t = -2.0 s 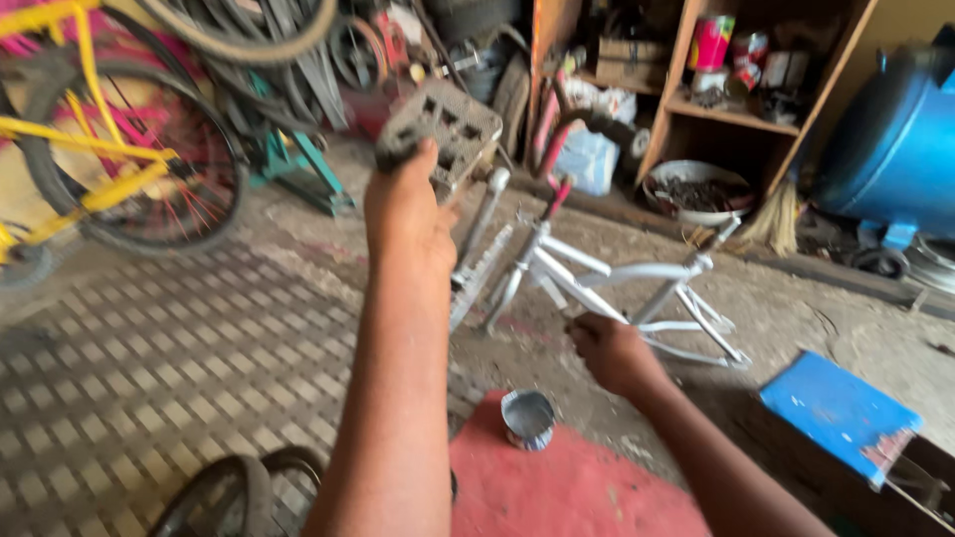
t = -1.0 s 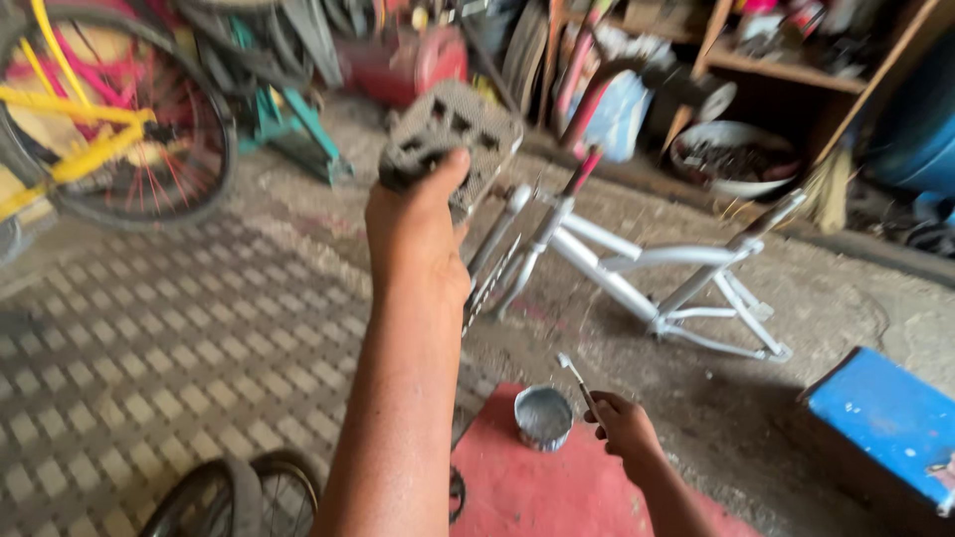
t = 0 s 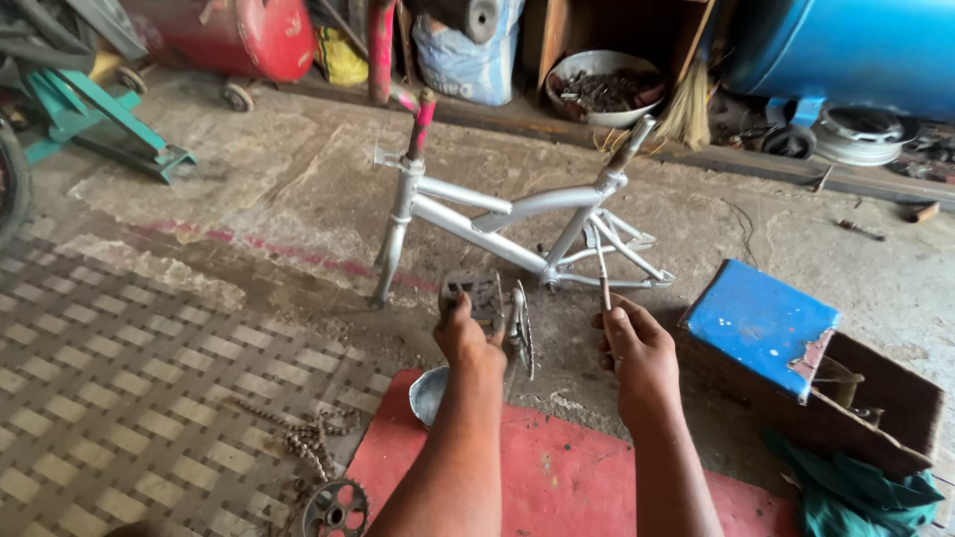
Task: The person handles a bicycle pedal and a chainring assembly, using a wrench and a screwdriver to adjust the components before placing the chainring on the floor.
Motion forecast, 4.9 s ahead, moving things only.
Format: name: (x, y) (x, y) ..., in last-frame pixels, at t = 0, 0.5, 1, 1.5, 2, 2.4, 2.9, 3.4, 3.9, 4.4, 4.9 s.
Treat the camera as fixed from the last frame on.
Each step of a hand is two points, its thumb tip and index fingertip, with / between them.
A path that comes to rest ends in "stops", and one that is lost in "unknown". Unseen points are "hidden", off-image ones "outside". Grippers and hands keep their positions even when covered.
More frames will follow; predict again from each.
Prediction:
silver chainring with crank arm and pedal: (515, 321) (470, 332) (449, 340) (457, 335) (458, 308) (455, 305) (456, 304) stops
small white paint-covered brush: (604, 286) (539, 321) (513, 343) (505, 344) (492, 352) (472, 369) (478, 363) (486, 344) (472, 337) (484, 327) (489, 315)
left hand: (462, 290)/(459, 289) (373, 325)/(378, 327) (344, 349)/(357, 349) (389, 315)/(359, 314) (424, 300)/(404, 294) (423, 302)/(405, 296) (431, 299)/(415, 292) stops
right hand: (614, 313)/(604, 303) (544, 356)/(539, 346) (522, 370)/(517, 364) (520, 371)/(516, 358) (512, 372)/(508, 362) (503, 386)/(496, 375) (500, 378)/(495, 368) (500, 356)/(497, 351) (490, 348)/(486, 343) (498, 340)/(498, 335) (502, 332)/(501, 325)

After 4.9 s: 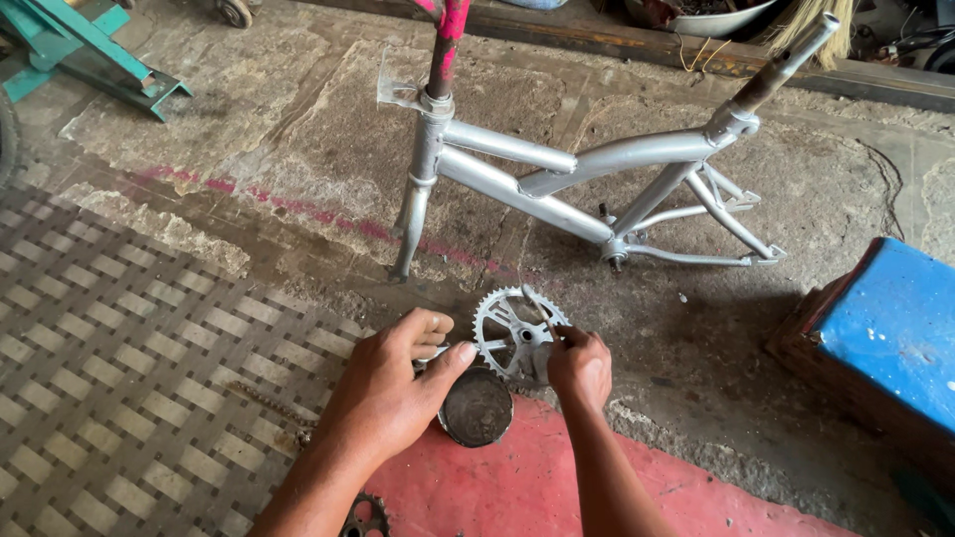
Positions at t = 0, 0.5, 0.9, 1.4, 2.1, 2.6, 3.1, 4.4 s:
silver chainring with crank arm and pedal: (510, 339) (508, 336) (508, 339) (503, 351) (514, 366) stops
small white paint-covered brush: (545, 316) (553, 315) (559, 319) (524, 350) (574, 387) (552, 402) (552, 397) (582, 408)
left hand: (468, 348)/(447, 321) (472, 351)/(450, 321) (470, 348)/(448, 322) (475, 348)/(450, 323) (487, 339)/(463, 319) (494, 340)/(467, 319) (501, 343)/(473, 321) (509, 344)/(482, 317)
right hand: (562, 341)/(561, 330) (570, 333)/(567, 324) (574, 339)/(572, 330) (535, 362)/(535, 350) (596, 412)/(592, 396) (576, 430)/(571, 415) (573, 427)/(566, 415) (597, 447)/(594, 431)

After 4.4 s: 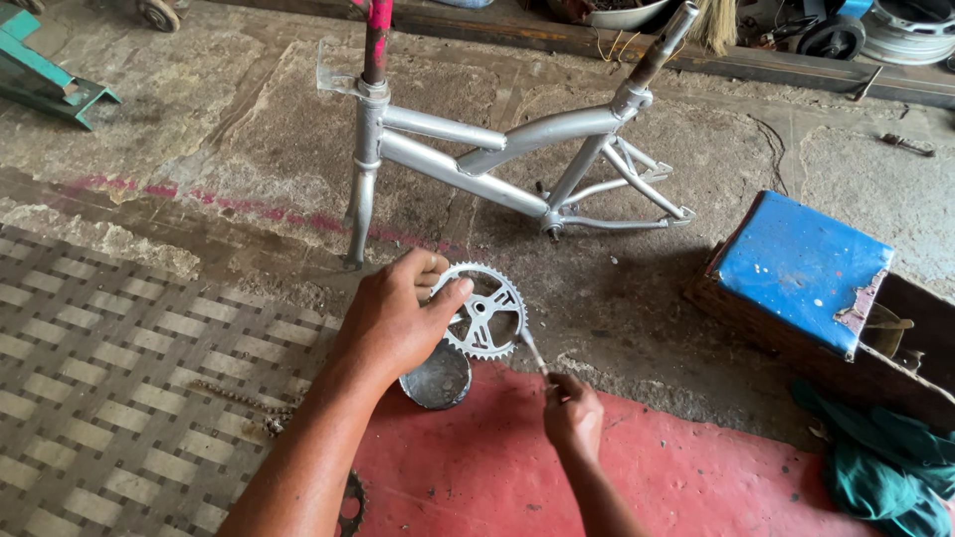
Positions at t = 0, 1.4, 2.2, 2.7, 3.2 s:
silver chainring with crank arm and pedal: (473, 310) (476, 285) (469, 317) (481, 307) (211, 416)
small white paint-covered brush: (537, 359) (485, 305) (516, 293) (548, 253) (318, 165)
left hand: (467, 283)/(442, 268) (464, 285)/(439, 268) (391, 393)/(360, 313) (412, 354)/(390, 273) (80, 415)/outside
right hand: (552, 391)/(549, 378) (503, 315)/(500, 307) (533, 313)/(530, 304) (569, 282)/(568, 269) (380, 206)/(358, 200)

